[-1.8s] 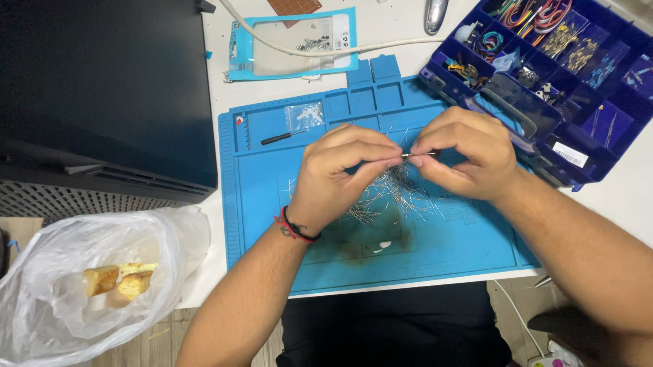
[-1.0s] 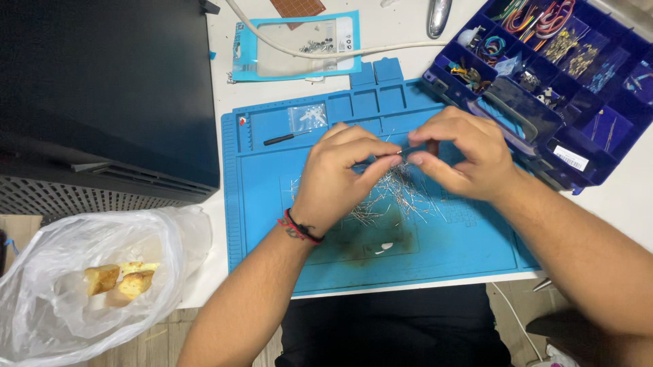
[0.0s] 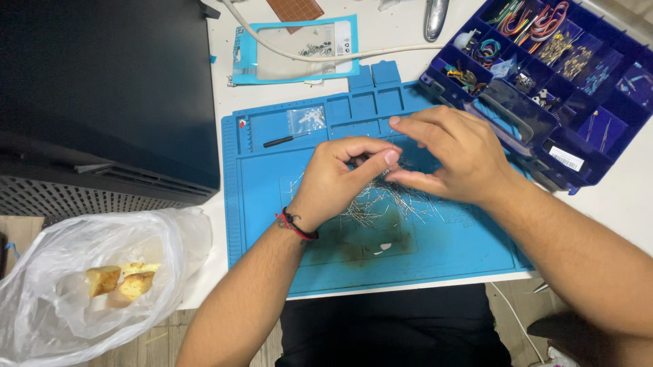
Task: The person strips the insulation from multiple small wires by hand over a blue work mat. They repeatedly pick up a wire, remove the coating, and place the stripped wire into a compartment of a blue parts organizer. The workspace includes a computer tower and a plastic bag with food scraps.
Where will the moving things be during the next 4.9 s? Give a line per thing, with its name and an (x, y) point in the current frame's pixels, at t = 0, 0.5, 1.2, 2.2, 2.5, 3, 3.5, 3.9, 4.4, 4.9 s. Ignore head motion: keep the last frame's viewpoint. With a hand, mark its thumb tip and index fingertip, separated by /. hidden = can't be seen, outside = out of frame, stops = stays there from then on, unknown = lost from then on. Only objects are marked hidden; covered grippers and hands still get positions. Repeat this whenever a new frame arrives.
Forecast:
small thin wire with a dark bead: hidden hidden hidden hidden hidden (399, 164) (401, 157) (402, 156) (400, 155) (400, 151)
left hand: (396, 156)/(400, 152) (383, 141)/(390, 133) (379, 138)/(384, 134) (377, 175)/(375, 156) (374, 169)/(375, 157) (394, 168)/(395, 162) (395, 161)/(402, 159) (397, 160)/(399, 151) (389, 156)/(391, 152) (391, 153)/(394, 149)
right hand: (385, 170)/(390, 117) (422, 135)/(461, 70) (554, 55)/(599, 10) (409, 172)/(399, 151) (407, 171)/(413, 165) (399, 165)/(406, 163) (401, 154)/(401, 149) (403, 148)/(403, 148) (406, 146)/(409, 150) (402, 145)/(399, 140)

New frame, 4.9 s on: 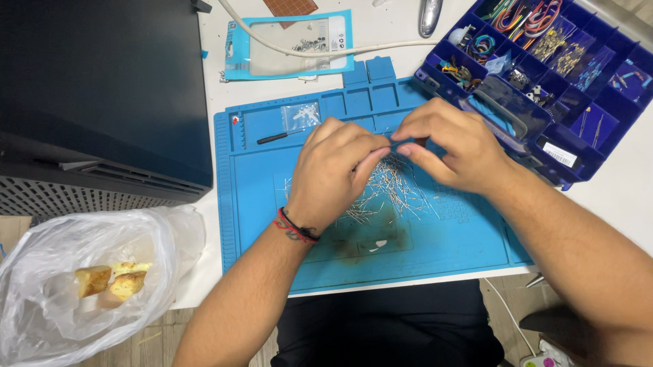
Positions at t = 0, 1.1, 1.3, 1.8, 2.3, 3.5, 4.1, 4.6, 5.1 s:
small thin wire with a dark bead: (394, 146) (394, 152) (395, 152) (409, 132) hidden hidden hidden hidden hidden
left hand: (385, 149)/(388, 144) (386, 154)/(391, 150) (386, 154)/(390, 150) (380, 154)/(383, 151) (383, 156)/(381, 155) (387, 157)/(383, 161) (386, 156)/(379, 158) (380, 152)/(375, 154) (380, 149)/(376, 152)
right hand: (396, 140)/(393, 135) (396, 146)/(395, 147) (399, 146)/(397, 147) (419, 127)/(423, 117) (610, 37)/outside outside outside (594, 354)/(607, 345) outside

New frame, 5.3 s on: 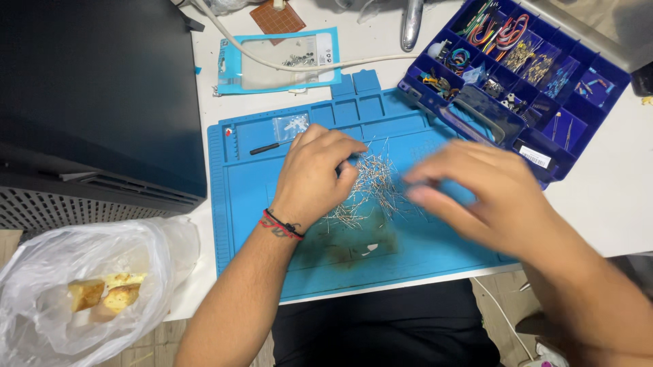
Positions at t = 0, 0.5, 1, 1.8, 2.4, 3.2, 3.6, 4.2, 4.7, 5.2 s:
small thin wire with a dark bead: hidden hidden (359, 162) (382, 158) (387, 159) stops
left hand: (346, 165)/(363, 153) (356, 175)/(356, 174) (355, 163)/(352, 167) (380, 163)/(379, 155) (383, 163)/(383, 159) (383, 169)/(383, 166) (385, 169)/(385, 165) (384, 169)/(382, 169) (383, 165)/(384, 169) (379, 165)/(378, 170)
right hand: (414, 202)/(410, 188) (385, 140)/(375, 141) (376, 162)/(373, 149) (386, 155)/(386, 152) (389, 158)/(393, 156) (389, 163)/(397, 161) (388, 165)/(396, 165) (390, 164)/(395, 164) (387, 167)/(394, 166) (385, 165)/(390, 161)

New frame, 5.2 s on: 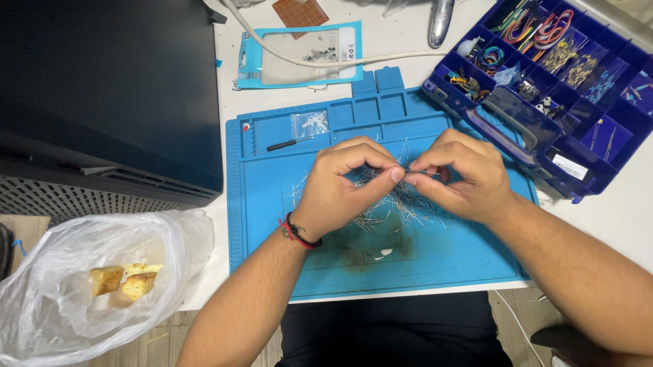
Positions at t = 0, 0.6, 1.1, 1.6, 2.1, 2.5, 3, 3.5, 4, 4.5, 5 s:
small thin wire with a dark bead: (407, 170) (410, 166) (410, 168) (410, 171) (408, 170) (416, 160) (409, 160) (404, 167) (411, 168) (610, 48) (620, 64)
left hand: (400, 171)/(399, 176) (403, 169)/(406, 164) (402, 169)/(407, 166) (404, 172)/(407, 170) (404, 171)/(406, 171) (387, 156)/(399, 158) (410, 172)/(409, 155) (400, 166)/(400, 169) (399, 167)/(401, 169) (389, 157)/(389, 163) (395, 161)/(393, 165)
right hand: (407, 170)/(412, 167) (409, 165)/(415, 161) (406, 168)/(416, 165) (412, 167)/(415, 169) (409, 167)/(413, 165) (434, 147)/(424, 149) (418, 155)/(416, 155) (408, 161)/(412, 160) (417, 161)/(417, 162) outside/(647, 31) outside/(652, 41)

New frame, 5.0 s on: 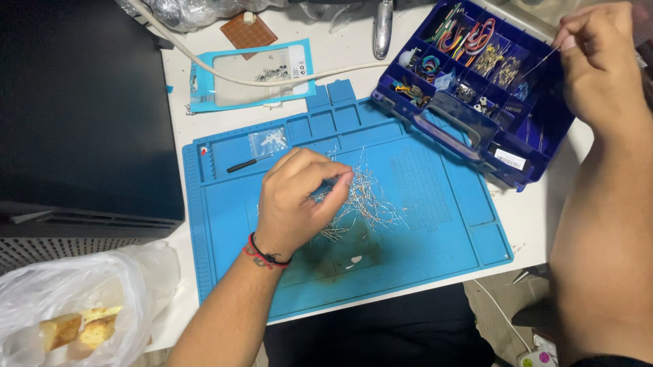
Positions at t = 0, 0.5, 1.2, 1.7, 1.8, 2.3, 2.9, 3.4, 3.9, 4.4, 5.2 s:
small thin wire with a dark bead: hidden hidden hidden hidden hidden hidden (357, 175) (366, 177) (384, 147) (551, 49) (543, 63)
left hand: (348, 170)/(346, 174) (349, 171)/(348, 175) (338, 174)/(346, 165) (350, 192)/(350, 190) (347, 190)/(345, 191) (343, 174)/(342, 174) (353, 178)/(357, 167) (355, 179)/(357, 165) (341, 166)/(350, 156) (343, 170)/(353, 159) (347, 173)/(356, 163)
right hand: (568, 36)/(562, 41) (543, 52)/(529, 44) (600, 46)/(577, 65) (461, 211)/(460, 182) (428, 224)/(441, 194) (363, 199)/(368, 181) (366, 179)/(365, 166) (371, 176)/(370, 174) (397, 142)/(391, 130) (559, 41)/(572, 28) (551, 52)/(564, 45)

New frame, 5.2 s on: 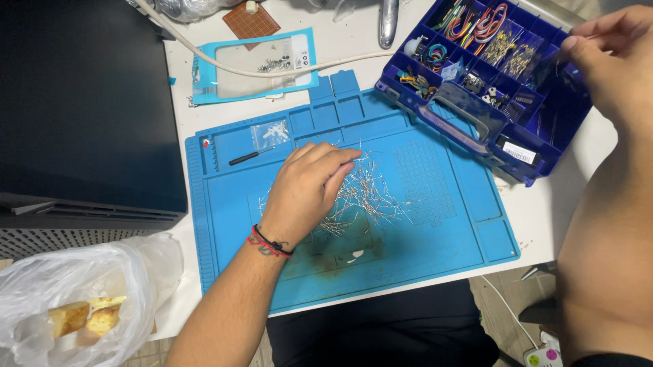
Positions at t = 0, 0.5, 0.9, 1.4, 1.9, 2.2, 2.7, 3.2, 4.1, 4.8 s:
small thin wire with a dark bead: hidden hidden hidden (362, 163) (369, 173) (369, 172) (368, 175) (398, 133) (440, 108) hidden
left hand: (349, 167)/(358, 156) (353, 170)/(357, 150) (350, 169)/(354, 144) (348, 171)/(355, 153) (362, 178)/(369, 174) (362, 175)/(369, 173) (360, 178)/(362, 179) (353, 167)/(357, 168) (364, 178)/(356, 155) (349, 165)/(343, 150)

